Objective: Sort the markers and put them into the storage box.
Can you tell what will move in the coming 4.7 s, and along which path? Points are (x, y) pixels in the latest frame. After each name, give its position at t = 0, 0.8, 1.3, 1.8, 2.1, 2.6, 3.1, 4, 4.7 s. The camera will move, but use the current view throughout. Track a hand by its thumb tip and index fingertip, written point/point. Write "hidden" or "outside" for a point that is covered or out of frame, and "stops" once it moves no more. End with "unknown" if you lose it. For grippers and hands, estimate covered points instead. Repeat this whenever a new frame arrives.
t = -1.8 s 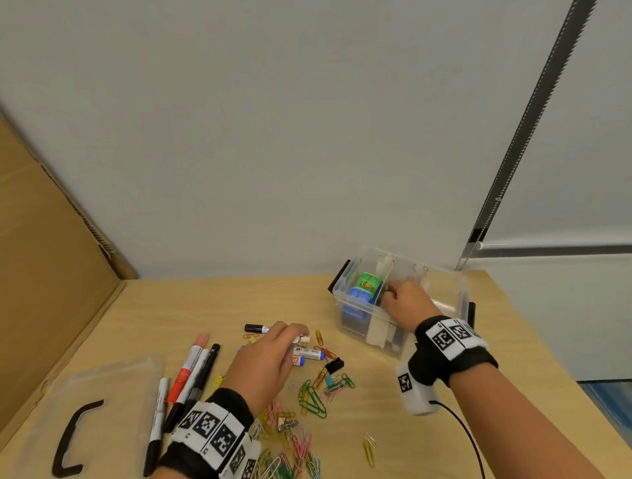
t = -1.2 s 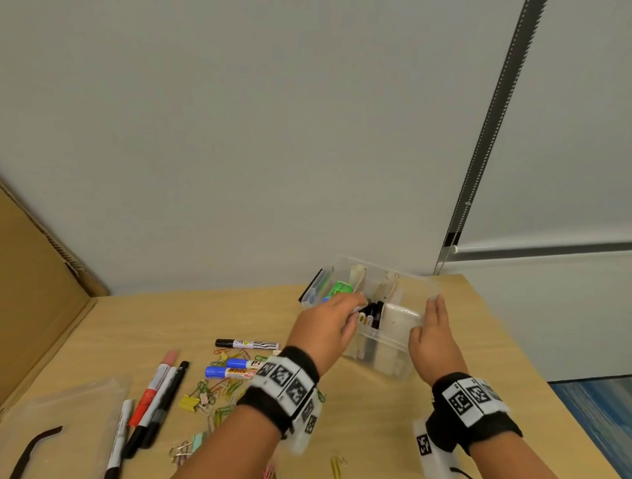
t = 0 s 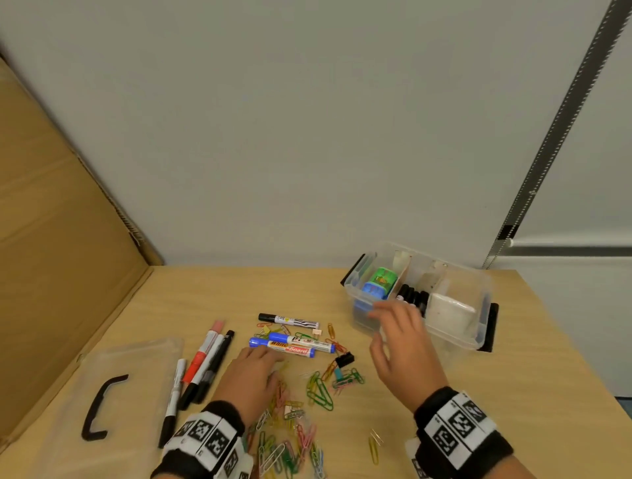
white marker with black cap and printed label: (288, 321) (288, 321) (288, 321) (288, 321) (288, 321) (288, 321) (288, 321) (283, 321) (393, 273)
white marker with blue cap: (301, 342) (316, 331) (428, 275) (407, 299) stops
white marker with blue cap: (282, 347) (293, 347) (276, 320) (282, 333) (377, 293) (423, 290) (416, 308) stops
all-black marker: (214, 365) (214, 365) (214, 365) (214, 365) (214, 365) (214, 365) (214, 365) (227, 351) (245, 344)
left hand: (281, 367)/(290, 348) (282, 343)/(291, 332) (269, 337)/(281, 305) (285, 336)/(285, 326) (364, 315)/(376, 297) (422, 294)/(417, 285) (370, 340)/(377, 319) (215, 365)/(220, 344) (236, 361)/(241, 347)
right hand: (374, 335)/(366, 319) (326, 328)/(325, 320) (424, 277)/(422, 264) (453, 291)/(443, 270) (460, 312)/(474, 290) (461, 313)/(470, 291) (462, 314)/(469, 291) (312, 332)/(309, 321) (409, 279)/(406, 267)

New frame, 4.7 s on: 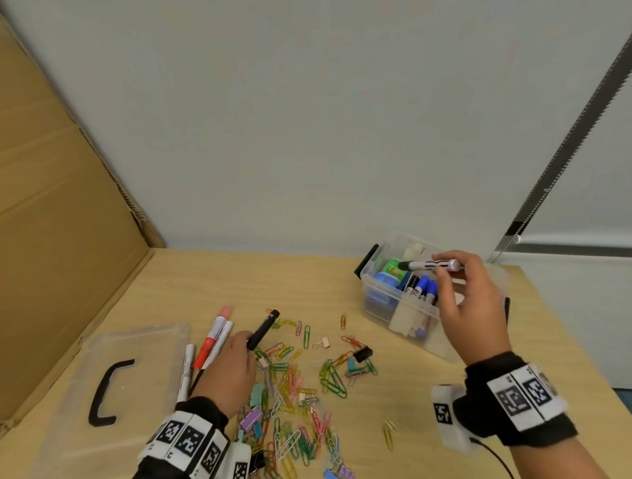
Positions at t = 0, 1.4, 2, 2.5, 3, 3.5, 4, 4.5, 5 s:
all-black marker: (262, 331) (434, 271) (422, 285) (433, 289) hidden hidden hidden hidden hidden
red marker: (212, 338) (212, 338) (212, 338) (212, 338) (212, 338) (212, 338) (212, 338) (222, 351) (277, 314)
slim white marker with black cap: (213, 353) (213, 353) (213, 353) (213, 353) (213, 353) (219, 356) (245, 332) (307, 326) (452, 261)
slim white marker with black cap: (186, 375) (186, 375) (186, 375) (186, 375) (186, 375) (187, 404) (194, 312) (232, 327) (266, 311)
left hand: (252, 347)/(256, 334) (413, 273)/(434, 258) (410, 286)/(420, 286) (341, 331)/(357, 314) (185, 358)/(184, 350) (196, 373)/(195, 353) (197, 328)/(194, 322) (208, 335)/(224, 323) (264, 328)/(264, 315)
right hand: (440, 271)/(437, 259) (475, 309)/(488, 292) (476, 310)/(482, 290) (477, 315)/(485, 293) (277, 355)/(268, 349) (225, 368)/(209, 356) (245, 336)/(242, 321) (315, 351)/(310, 325) (463, 265)/(454, 258)

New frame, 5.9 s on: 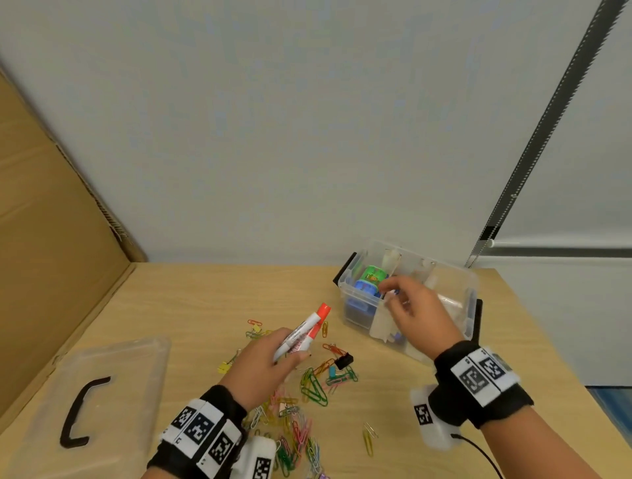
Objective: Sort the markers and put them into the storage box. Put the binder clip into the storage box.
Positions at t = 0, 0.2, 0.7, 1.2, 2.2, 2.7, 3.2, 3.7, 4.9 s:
red marker: (311, 331) (348, 333) (416, 266) (408, 297) stops
slim white marker with black cap: (295, 337) (330, 336) (303, 327) (303, 344) (370, 302) (394, 288) stops
left hand: (310, 349)/(308, 345) (345, 355)/(342, 348) (294, 341)/(308, 324) (294, 343)/(321, 327) (412, 284)/(406, 288) (387, 281)/(392, 274) (220, 365)/(229, 352) (232, 371)/(243, 360) (226, 348)/(231, 347)
right hand: (388, 293)/(378, 283) (354, 322)/(347, 308) (415, 260)/(420, 243) (433, 279)/(436, 268) (447, 316)/(451, 299) (447, 315)/(452, 299) (422, 328)/(422, 297) (315, 357)/(297, 346) (339, 368)/(354, 359)

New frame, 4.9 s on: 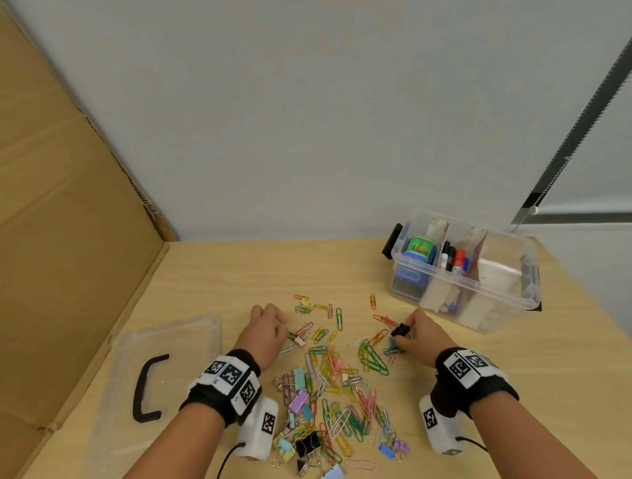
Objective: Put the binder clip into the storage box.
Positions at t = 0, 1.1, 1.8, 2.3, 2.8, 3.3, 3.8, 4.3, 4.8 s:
black binder clip: (400, 330) (410, 325) (394, 322) (391, 331) (423, 335) (423, 337) (423, 340) (509, 252) hidden
left hand: (282, 322)/(285, 321) (307, 332)/(303, 328) (350, 308)/(356, 317) (365, 321)/(361, 323) (334, 330)/(337, 326) (326, 342)/(331, 343) (357, 341)/(363, 343) (418, 335)/(425, 349) (528, 241)/(519, 242)
right hand: (392, 338)/(406, 329) (405, 337)/(411, 320) (393, 329)/(396, 319) (389, 333)/(395, 334) (427, 329)/(418, 325) (395, 345)/(394, 340) (406, 344)/(413, 341) (507, 241)/(502, 246) (527, 273)/(524, 252)

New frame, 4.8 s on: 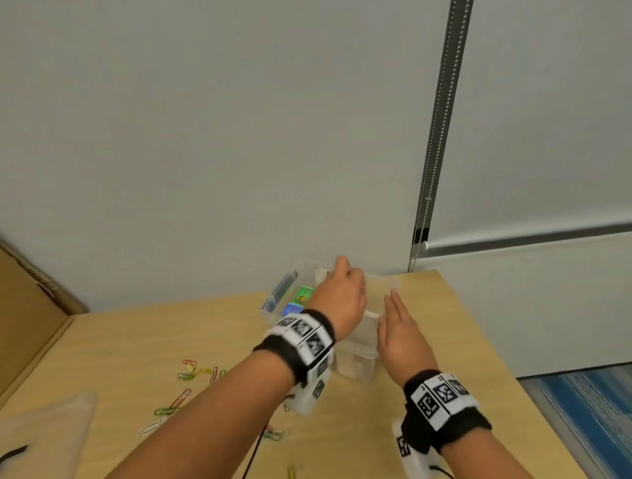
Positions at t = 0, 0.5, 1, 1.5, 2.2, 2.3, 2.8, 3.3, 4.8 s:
mint green binder clip: (158, 458) (158, 458) (158, 458) (158, 458) (158, 458) (158, 458) (155, 458) (152, 458) (137, 471)
left hand: (362, 288)/(359, 289) (367, 310)/(366, 301) (239, 348)/(248, 329) (182, 368)/(194, 359) (171, 369)/(171, 371) (165, 377)/(162, 380) (152, 443)/(160, 436) (160, 462)/(158, 445) outside/(158, 471)
right hand: (380, 317)/(385, 294) (381, 316)/(384, 292) (379, 316)/(385, 295) (319, 346)/(321, 321) (200, 449)/(204, 440) (200, 452)/(203, 442) (202, 461)/(200, 453) (197, 462)/(203, 448) outside

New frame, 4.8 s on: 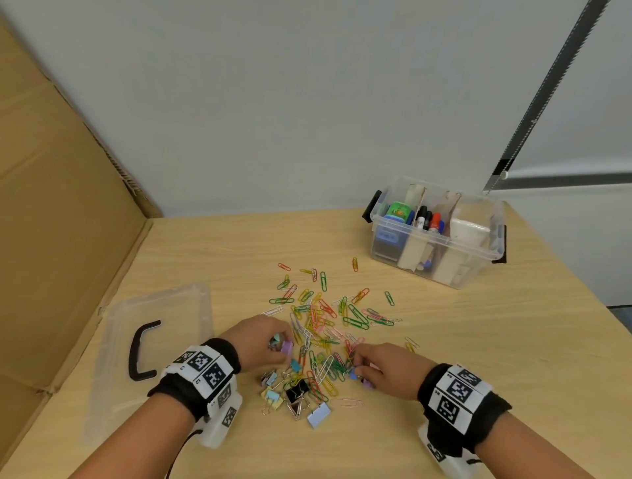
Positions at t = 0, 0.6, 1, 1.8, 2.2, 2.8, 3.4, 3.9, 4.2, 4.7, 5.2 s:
mint green binder clip: (275, 342) (305, 301) (338, 304) hidden hidden hidden hidden hidden hidden hidden hidden
purple binder clip: (286, 347) (325, 299) (359, 300) hidden hidden hidden hidden hidden hidden hidden hidden
small blue binder clip: (354, 374) (467, 212) (468, 208) hidden hidden hidden hidden hidden hidden hidden hidden
small violet binder clip: (367, 383) (367, 383) (367, 383) (367, 383) (367, 383) (367, 383) (362, 395) (368, 378) hidden hidden hidden
pale blue binder clip: (318, 415) (318, 415) (318, 415) (318, 415) (318, 415) (318, 415) (318, 413) (305, 337) (257, 320) hidden hidden
left hand: (290, 357)/(293, 342) (330, 300)/(328, 293) (367, 306)/(363, 297) (493, 204)/(484, 196) (470, 220)/(465, 215) (314, 284)/(320, 278) (323, 427)/(338, 396) (309, 349)/(313, 332) (263, 328)/(264, 318) (271, 381)/(281, 369) (276, 378)/(277, 358)
right hand: (355, 371)/(359, 374) (478, 207)/(472, 218) (472, 202)/(483, 210) (497, 225)/(500, 206) (497, 225)/(499, 207) (449, 262)/(443, 246) (356, 406)/(352, 394) (365, 361)/(354, 368) (302, 398)/(297, 396) (300, 421)/(287, 394) (330, 352)/(327, 358)

